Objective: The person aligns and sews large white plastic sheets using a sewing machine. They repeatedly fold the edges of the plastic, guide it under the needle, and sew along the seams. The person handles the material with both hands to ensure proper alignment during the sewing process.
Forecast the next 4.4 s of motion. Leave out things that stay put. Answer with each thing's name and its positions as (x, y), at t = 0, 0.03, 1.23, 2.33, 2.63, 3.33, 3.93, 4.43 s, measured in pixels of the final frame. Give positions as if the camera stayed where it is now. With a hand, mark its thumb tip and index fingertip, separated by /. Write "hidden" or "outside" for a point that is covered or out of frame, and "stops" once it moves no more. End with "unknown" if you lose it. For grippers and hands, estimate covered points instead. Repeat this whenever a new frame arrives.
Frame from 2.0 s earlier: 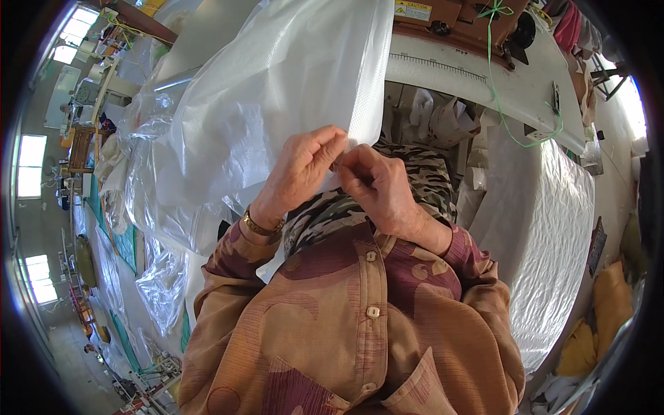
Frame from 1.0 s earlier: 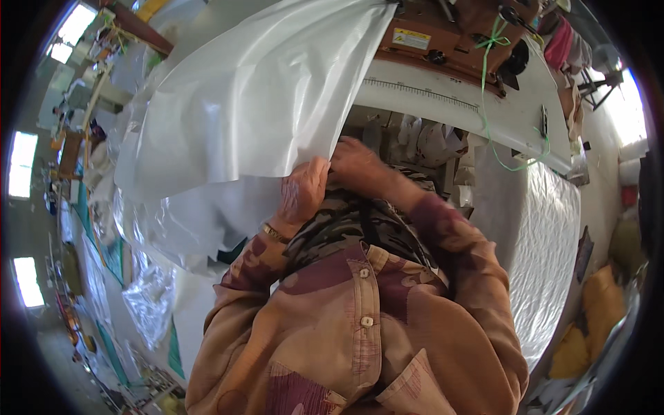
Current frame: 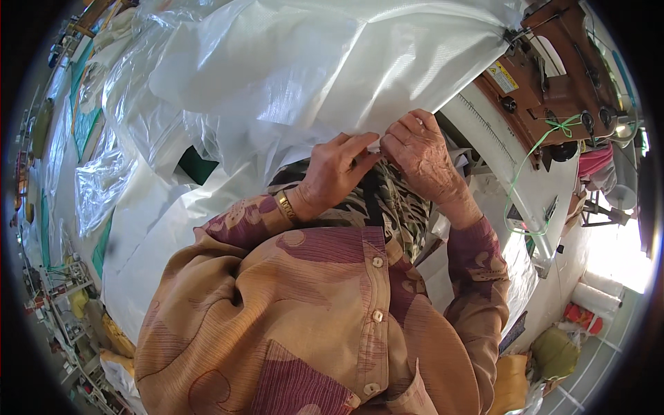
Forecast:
large white plastic sheet with clear liner: (306, 83) (305, 84) (315, 51) (381, 37) (396, 21) (386, 11) (392, 20) (383, 16)
left hand: (374, 158)/(376, 136) (373, 158)/(374, 136) (380, 124)/(387, 120) (405, 139)/(418, 131) (445, 108)/(450, 105) (470, 78)/(482, 66) (458, 18)/(461, 17) (461, 12)/(458, 13)
right hand: (392, 154)/(389, 143) (392, 154)/(389, 143) (441, 90)/(447, 83) (476, 67)/(488, 61) (480, 65)/(489, 58) (489, 70)/(502, 52) (486, 74)/(494, 54) (491, 70)/(502, 53)

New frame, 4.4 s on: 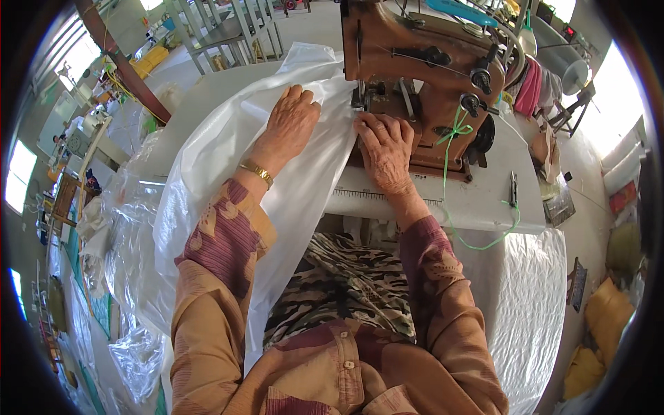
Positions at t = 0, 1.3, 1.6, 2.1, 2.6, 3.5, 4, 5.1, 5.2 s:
large white plastic sheet with clear liner: (254, 176) (291, 164) (289, 166) (289, 174) (292, 170) (255, 196) (273, 251) (251, 235) (254, 225)
left hand: (307, 115)/(307, 116) (273, 135)/(267, 116) (273, 136)/(266, 131) (273, 131)/(262, 134) (265, 127)/(255, 129) (312, 297)/(314, 285) (177, 206)/(174, 192) (284, 303)/(288, 296) (277, 292)/(280, 289)
right hand: (363, 142)/(358, 122) (344, 126)/(340, 104) outside outside outside (292, 264)/(305, 268) (349, 334)/(332, 313) (333, 346)/(319, 321) (332, 338)/(323, 320)

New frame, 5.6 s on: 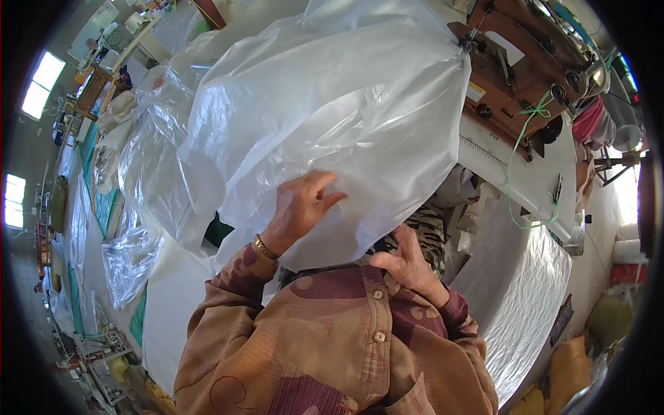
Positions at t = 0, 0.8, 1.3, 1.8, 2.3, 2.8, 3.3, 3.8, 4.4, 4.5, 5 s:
large white plastic sheet with clear liner: (322, 130) (342, 118) (349, 100) (348, 97) (355, 103) (340, 101) (265, 40) (324, 87) (319, 62) (311, 60) (303, 77)
left hand: (343, 193)/(332, 186) (360, 149)/(360, 138) (376, 149)/(374, 139) (340, 162)/(339, 152) (331, 160)/(330, 150) (334, 158)/(332, 149) (281, 103)/(278, 96) (311, 129)/(302, 113) (279, 19)/(271, 5) outside (301, 37)/(305, 25)
right hand: (366, 251)/(369, 227) (388, 260)/(378, 252) (385, 248)/(371, 244) (389, 241)/(375, 240) (387, 241)/(373, 241) (390, 238)/(377, 237) (357, 207)/(354, 208) (393, 236)/(393, 237) (432, 61)/(423, 62) (431, 51)/(424, 53) (313, 241)/(307, 239)

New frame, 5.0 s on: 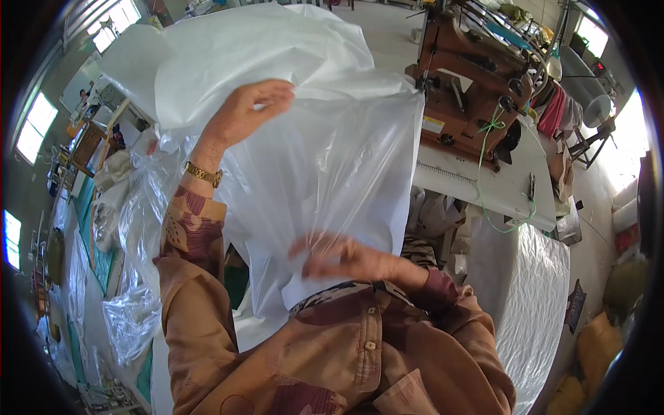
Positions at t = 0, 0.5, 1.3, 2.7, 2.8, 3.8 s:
large white plastic sheet with clear liner: (296, 140) (305, 155) (305, 159) (308, 154) (308, 154) (328, 149)
left hand: (290, 106)/(291, 93) (317, 179)/(314, 166) (275, 147)/(295, 121) (292, 261)/(291, 251) (299, 252)/(298, 241) (377, 134)/(365, 141)
right hand: (318, 272)/(313, 272) (363, 213)/(361, 203) (402, 243)/(399, 252) (395, 242)/(393, 248) (394, 242)/(392, 248) (394, 151)/(400, 134)

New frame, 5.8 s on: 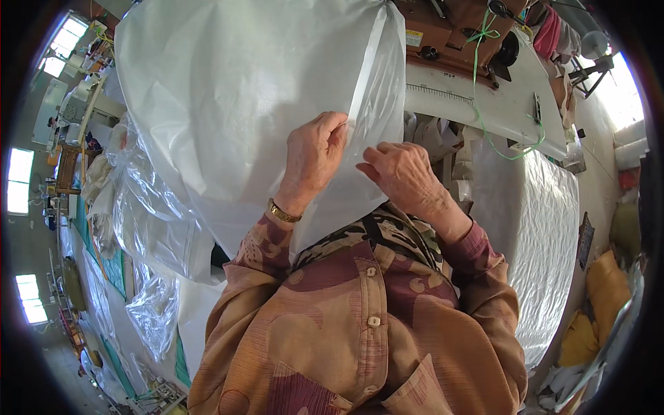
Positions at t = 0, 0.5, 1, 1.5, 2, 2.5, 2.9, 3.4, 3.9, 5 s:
large white plastic sheet with clear liner: (265, 114) (262, 119) (264, 105) (265, 88) (267, 90) (258, 90) (252, 90) (253, 89) (249, 85) (240, 85)
left hand: (346, 125)/(343, 120) (351, 126)/(350, 123) (345, 125)/(340, 126) (335, 121)/(338, 132) (343, 111)/(335, 121) (334, 93)/(325, 94) (334, 99)/(328, 99) (365, 122)/(365, 128) (365, 121)/(368, 127) (349, 118)/(345, 119)
right hand: (362, 167)/(373, 159) (372, 159)/(399, 158) (366, 129)/(378, 130) (342, 141)/(340, 126) (354, 123)/(352, 112) (389, 22)/(386, 17) (393, 16)/(389, 9) (389, 50)/(390, 28) (395, 123)/(396, 116) (342, 158)/(352, 157)

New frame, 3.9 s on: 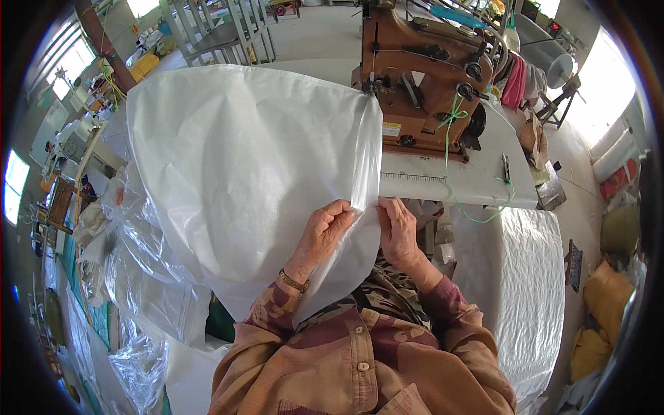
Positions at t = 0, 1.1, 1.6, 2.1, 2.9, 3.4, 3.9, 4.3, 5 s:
large white plastic sheet with clear liner: (254, 176) (247, 177) (241, 169) (222, 165) (244, 168) (242, 165) (251, 179) (258, 183) (257, 175)
left hand: (354, 212)/(357, 216) (341, 211)/(337, 211) (314, 196)/(310, 193) (302, 215)/(306, 207) (316, 217)/(313, 213) (317, 216)/(314, 209) (313, 220)/(317, 196) (316, 221)/(322, 192) (337, 205)/(330, 197)
right hand: (379, 210)/(380, 205) (336, 244)/(344, 243) (333, 196)/(333, 194) (267, 227)/(264, 225) (365, 114)/(363, 109) (362, 115)/(360, 112) (365, 117)/(361, 115) (365, 116)/(362, 111) (374, 125)/(366, 120)

